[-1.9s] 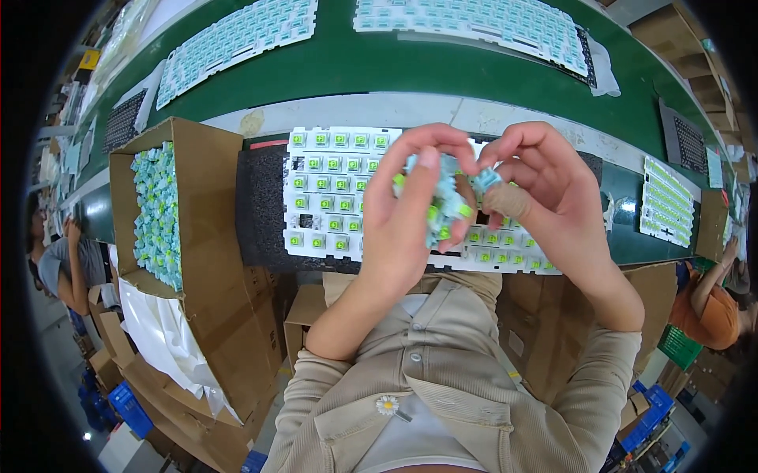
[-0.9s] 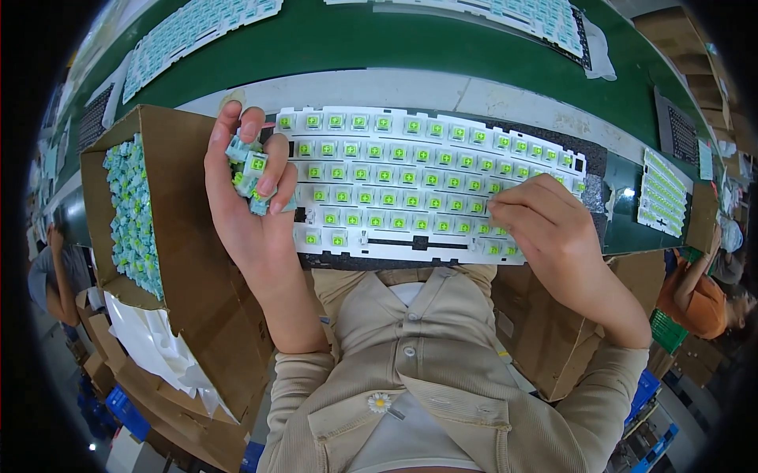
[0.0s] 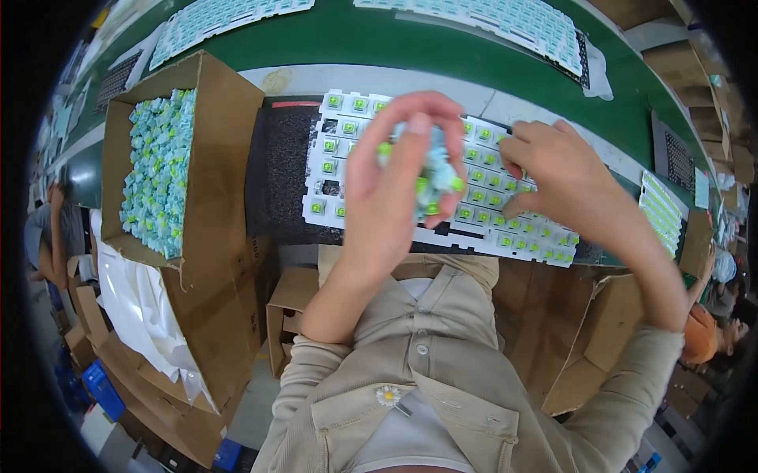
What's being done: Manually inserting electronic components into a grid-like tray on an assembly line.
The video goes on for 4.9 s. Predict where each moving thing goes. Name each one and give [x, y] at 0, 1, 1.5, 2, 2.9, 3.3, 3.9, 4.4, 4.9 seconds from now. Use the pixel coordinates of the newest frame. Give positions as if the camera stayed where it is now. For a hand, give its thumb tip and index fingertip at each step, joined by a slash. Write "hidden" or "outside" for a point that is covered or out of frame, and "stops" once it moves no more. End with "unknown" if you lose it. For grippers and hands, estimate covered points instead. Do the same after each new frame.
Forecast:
handful of blue-green switches: [429, 171] [334, 124] [321, 136] [319, 138] [321, 142] [353, 156] [391, 155] [269, 144] [252, 153]
blue-green keyboard switch: hidden [489, 191] [437, 224] [433, 229] [434, 236] stops
blue-green keyboard switch: hidden hidden hidden hidden hidden hidden [410, 192] [362, 164] [326, 189]
left hand: [415, 113]/[454, 111] [310, 74]/[346, 58] [297, 95]/[331, 74] [298, 97]/[322, 72] [302, 93]/[327, 72] [336, 101]/[373, 85] [374, 102]/[405, 111] [247, 105]/[256, 95] [231, 124]/[234, 130]
right hand: [525, 211]/[530, 180] [495, 209]/[491, 178] [459, 255]/[433, 236] [445, 258]/[440, 223] [448, 219]/[448, 198] [424, 210]/[407, 181] [439, 206]/[417, 175] [384, 172]/[354, 156] [354, 199]/[328, 183]

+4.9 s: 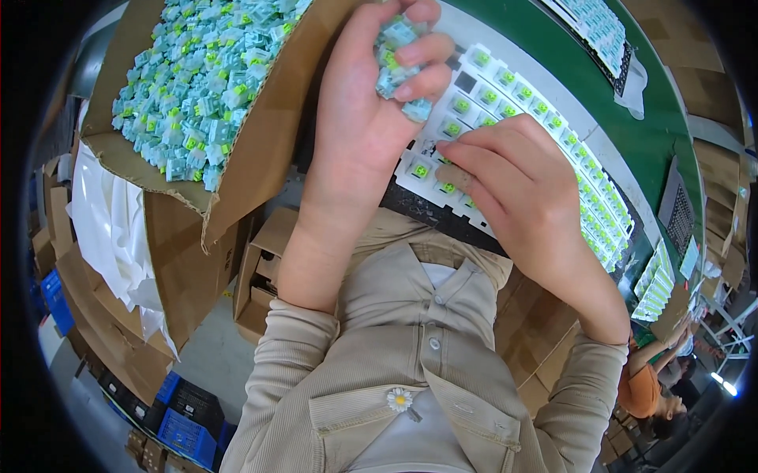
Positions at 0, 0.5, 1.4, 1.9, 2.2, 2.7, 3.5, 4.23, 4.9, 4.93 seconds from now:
handful of blue-green switches: [400, 65] [396, 69] [399, 74] [400, 70] [401, 66] [419, 77] [464, 111] [383, 97] [373, 100] [370, 101]
blue-green keyboard switch: hidden hidden hidden hidden hidden [442, 123] [566, 167] [526, 90] [513, 84] [509, 87]
left hand: [385, 11]/[397, 19] [386, 7]/[401, 10] [383, 7]/[396, 0] [383, 4]/outside [387, 8]/outside [419, 16]/[423, 4] [452, 48]/[455, 29] [374, 39]/[378, 44] [361, 45]/[364, 60] [361, 45]/[363, 63]
right hand: [466, 177]/[455, 149] [469, 142]/[472, 107] [482, 174]/[463, 157] [463, 155]/[474, 133] [460, 147]/[481, 127] [479, 171]/[485, 127] [564, 194]/[571, 143] [531, 110]/[524, 70] [524, 108]/[512, 66] [523, 109]/[510, 68]

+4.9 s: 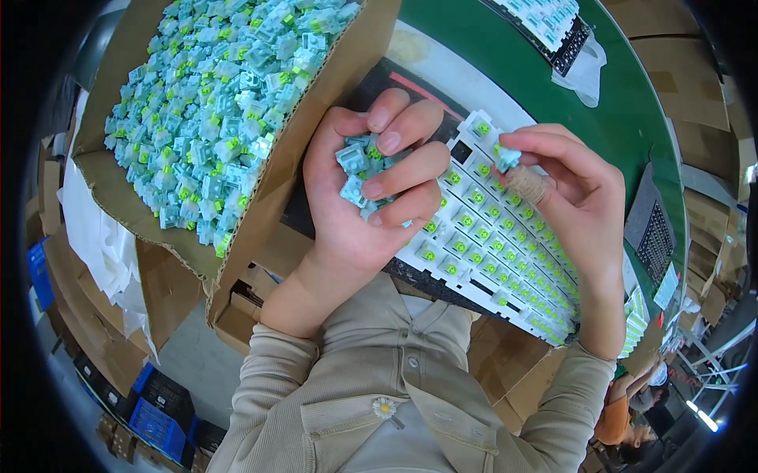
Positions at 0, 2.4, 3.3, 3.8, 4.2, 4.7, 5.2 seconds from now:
handful of blue-green switches: [366, 173] [369, 180] [363, 180] [330, 222] [334, 213] [335, 209] [336, 207]
blue-green keyboard switch: [506, 156] [508, 156] [485, 145] [419, 157] [509, 171] [494, 145] [457, 151]
left hand: [362, 108]/[362, 130] [365, 114]/[364, 130] [359, 112]/[359, 127] [317, 163]/[324, 200] [323, 157]/[323, 187] [320, 154]/[322, 182] [332, 146]/[323, 183]
right hand: [515, 180]/[510, 137] [517, 180]/[507, 138] [505, 157]/[492, 135] [447, 178]/[427, 145] [520, 196]/[505, 150] [512, 169]/[493, 143] [482, 162]/[468, 141]

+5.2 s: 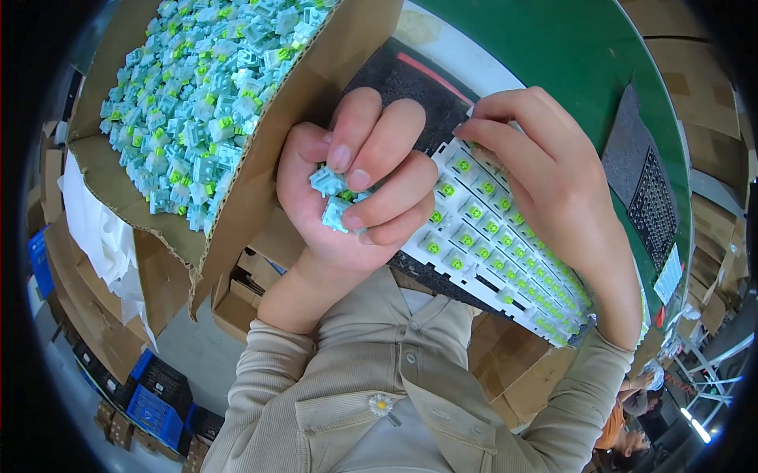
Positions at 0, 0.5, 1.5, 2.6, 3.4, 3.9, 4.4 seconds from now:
white keyboard plate with green switches: [519, 236] [519, 236] [533, 271] [522, 266] [523, 265] [522, 267] [532, 281]
handful of blue-green switches: [338, 195] [338, 194] [420, 280] [409, 246] [424, 240] [426, 240] [427, 278]
blue-green keyboard switch: [469, 140] [457, 131] [528, 247] [501, 216] [509, 207] [507, 209] [511, 244]
left hand: [335, 127]/[325, 169] [326, 125]/[327, 162] [475, 260]/[456, 260] [457, 229]/[442, 230] [475, 230]/[443, 227] [475, 225]/[458, 225] [474, 261]/[464, 258]
right hand: [495, 153]/[481, 130] [496, 175]/[478, 140] [524, 287]/[544, 228] [515, 238]/[532, 229] [516, 231]/[538, 219] [520, 233]/[544, 225] [526, 263]/[532, 192]

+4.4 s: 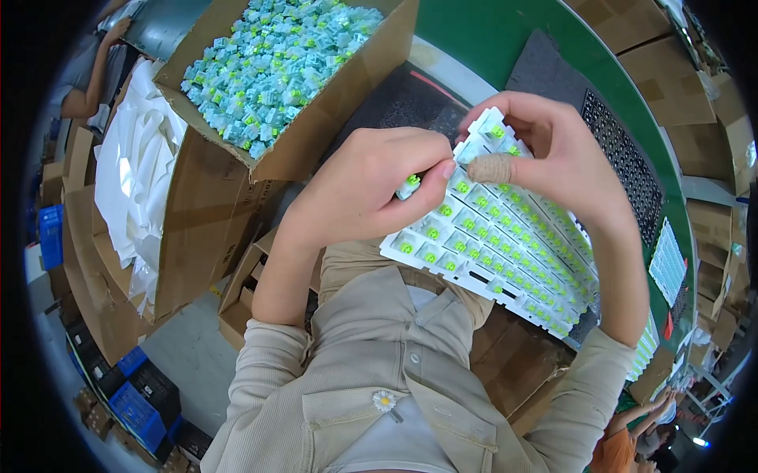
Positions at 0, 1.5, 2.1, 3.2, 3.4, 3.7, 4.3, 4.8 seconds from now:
white keyboard plate with green switches: [512, 234] [497, 233] [500, 233] [507, 242] [510, 237] [527, 230] [679, 111] [565, 76]
handful of blue-green switches: [409, 187] [412, 182] [413, 177] [404, 199] [405, 182] [452, 153] [497, 186] [488, 189]
blue-green keyboard switch: [468, 157] [466, 151] [474, 148] [462, 173] [472, 165] hidden hidden hidden
left hand: [442, 171]/[435, 172] [442, 166]/[435, 169] [447, 164]/[439, 167] [438, 184]/[436, 184] [444, 174]/[430, 180] [528, 157]/[489, 167] [534, 170]/[520, 196] [524, 179]/[507, 206]
right hand: [482, 170]/[475, 121] [484, 176]/[481, 147] [493, 173]/[492, 149] [465, 192]/[474, 157] [490, 188]/[503, 113] [487, 290]/[512, 235] [733, 174]/[737, 160] [618, 139]/[611, 135]

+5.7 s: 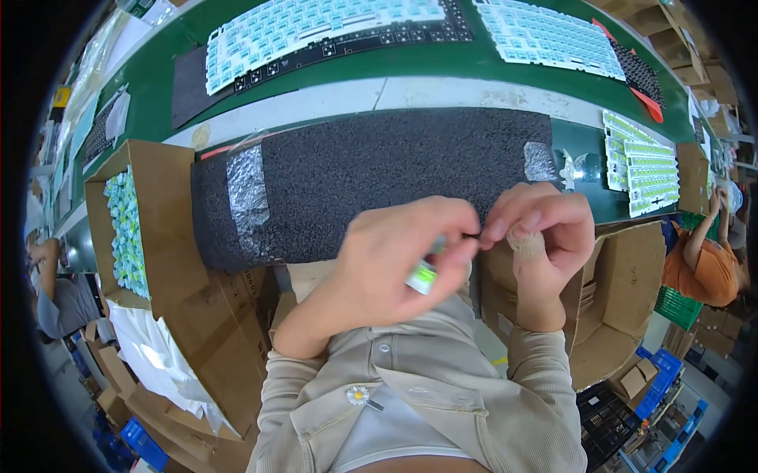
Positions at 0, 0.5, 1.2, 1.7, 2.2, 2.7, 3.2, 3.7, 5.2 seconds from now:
white keyboard plate with green switches: [653, 177] [653, 177] [653, 177] [653, 177] [653, 177] [652, 148] [537, 3] [363, 185] [363, 185]
handful of blue-green switches: [423, 273] [443, 273] [467, 272] [436, 251] [440, 240] [307, 250] [251, 301] [294, 295] [349, 209]
left hand: [459, 243]/[468, 224] [487, 253]/[492, 253] [483, 239]/[501, 211] [463, 231]/[469, 212] [467, 231]/[469, 219] [339, 217]/[338, 210] [257, 267]/[255, 272] [308, 266]/[304, 260] [365, 161]/[382, 169]
right hand: [509, 226]/[524, 215] [501, 237]/[532, 236] [493, 218]/[523, 212] [492, 224]/[504, 217] [656, 223]/[661, 212] [693, 182]/[693, 169] [621, 39]/[610, 6] [443, 238]/[428, 236] [391, 259]/[387, 212]

